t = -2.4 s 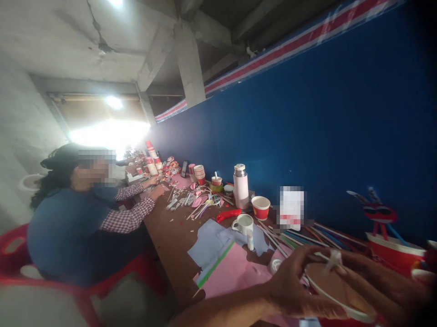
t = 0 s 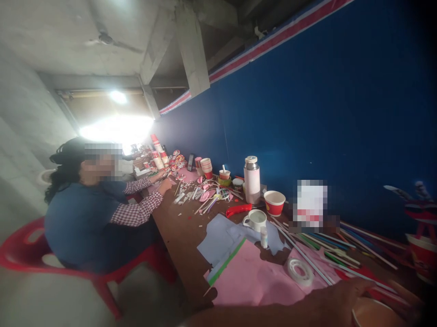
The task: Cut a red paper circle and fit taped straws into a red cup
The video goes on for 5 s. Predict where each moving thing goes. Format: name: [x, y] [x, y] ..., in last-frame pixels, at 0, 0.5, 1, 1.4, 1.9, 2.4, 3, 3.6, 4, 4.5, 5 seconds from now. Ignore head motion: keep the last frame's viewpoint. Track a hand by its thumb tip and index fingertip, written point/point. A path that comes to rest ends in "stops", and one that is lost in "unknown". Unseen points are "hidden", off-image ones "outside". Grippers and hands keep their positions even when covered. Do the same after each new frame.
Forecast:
red paper cup with taped straws: hidden hidden [337, 283] [329, 271] [360, 301] outside outside outside outside outside [376, 311]

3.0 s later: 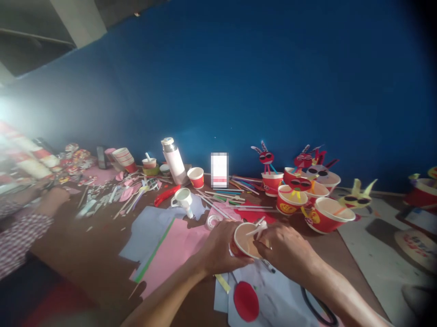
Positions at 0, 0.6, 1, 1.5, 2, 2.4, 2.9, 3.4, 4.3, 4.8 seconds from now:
red paper cup with taped straws: [247, 243] [246, 243] [244, 248] [240, 241] [238, 230] [242, 230] [236, 231] [231, 239] [232, 253] [263, 325]
left hand: [251, 264]/[247, 226] [253, 264]/[249, 229] [253, 267]/[250, 239] [247, 260]/[238, 222] [241, 240]/[238, 214] [238, 243]/[233, 209] [223, 210]/[222, 204] [222, 213]/[222, 213] [224, 235]/[230, 229] [234, 250]/[242, 249]
right hand: [262, 237]/[262, 249] [266, 238]/[261, 239] [261, 240]/[252, 214] [268, 228]/[259, 217] [254, 240]/[251, 204] [247, 236]/[249, 201] [244, 247]/[243, 205] [239, 256]/[238, 213] [240, 265]/[235, 217] [284, 292]/[237, 232]

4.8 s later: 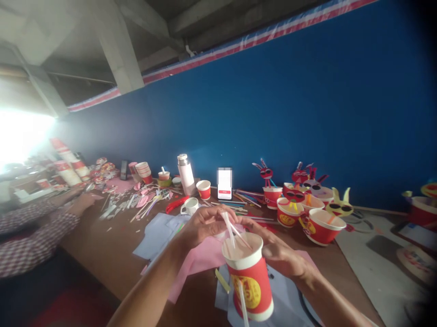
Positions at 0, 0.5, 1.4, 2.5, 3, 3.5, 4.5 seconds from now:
red paper cup with taped straws: [247, 272] [236, 242] [233, 244] [224, 235] [224, 220] [231, 227] [257, 196]
left hand: [230, 225]/[236, 227] [224, 209]/[223, 212] [229, 211]/[230, 213] [221, 211]/[223, 209] [228, 218]/[229, 209] [235, 234]/[234, 209] [259, 201]/[255, 181]
right hand: [263, 253]/[234, 220] [254, 216]/[242, 214] [238, 239]/[236, 225] [234, 234]/[233, 219] unknown

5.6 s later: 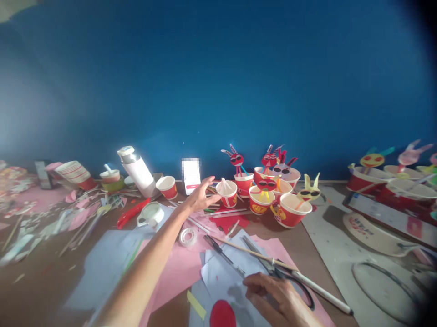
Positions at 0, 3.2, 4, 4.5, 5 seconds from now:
right hand: [252, 293]/[244, 287] outside outside [235, 300]/[230, 300] [226, 279]/[222, 274]

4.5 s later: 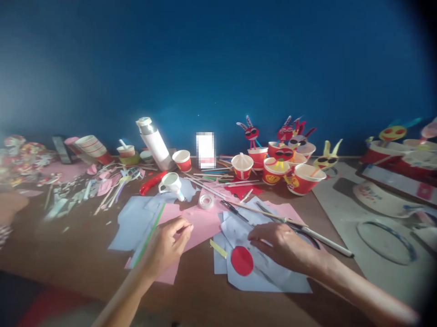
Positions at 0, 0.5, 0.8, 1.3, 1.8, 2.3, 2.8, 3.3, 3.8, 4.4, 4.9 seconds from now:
red paper circle: [242, 261] [242, 261] [242, 261] [240, 256] [242, 250] [239, 239] [234, 226] [230, 234] [249, 217] [272, 203] [274, 202]
black and clear pen: [236, 213] [238, 213] [246, 205] stops
left hand: [190, 228]/[189, 238] [167, 220]/[165, 234] [179, 213]/[179, 220] [211, 232]/[213, 237] [219, 225]/[219, 231] [222, 227]/[223, 230] [219, 216]/[223, 231] [226, 227]/[225, 226] [217, 216]/[219, 218] [221, 232]/[222, 234] [215, 223]/[215, 225]
right hand: [254, 241]/[249, 242] [244, 230]/[240, 227] [251, 225]/[250, 221] [240, 266]/[236, 247] [244, 251]/[244, 249] [244, 238]/[251, 243] [245, 225]/[250, 235] [248, 241]/[242, 240] [259, 216]/[259, 214] [284, 204]/[285, 200] [287, 202]/[287, 198]

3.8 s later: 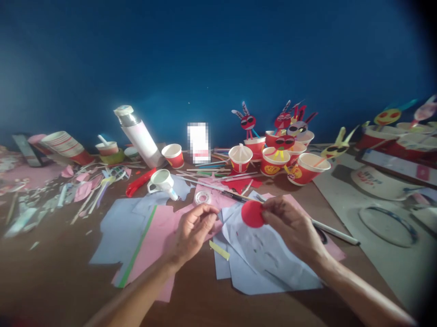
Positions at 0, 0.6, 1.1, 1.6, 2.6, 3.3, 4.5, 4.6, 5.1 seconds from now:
red paper circle: [253, 214] [279, 197] [281, 195] [241, 242] [209, 205] [215, 255] [236, 245] stops
yellow paper strip: [219, 250] [219, 250] [219, 250] [219, 250] [218, 252] [252, 243] [263, 186] stops
left hand: [217, 216]/[219, 218] [221, 233]/[222, 235] [213, 222]/[213, 225] [219, 222]/[222, 226] [200, 203]/[201, 208] [209, 246]/[213, 253] [231, 245]/[235, 251] [231, 252]/[232, 262] [204, 234]/[199, 252]
right hand: [263, 212]/[263, 209] [293, 196]/[291, 191] [296, 194]/[294, 189] [249, 237]/[246, 233] [226, 256]/[226, 251] [261, 247]/[263, 250] [269, 191]/[270, 194] stops

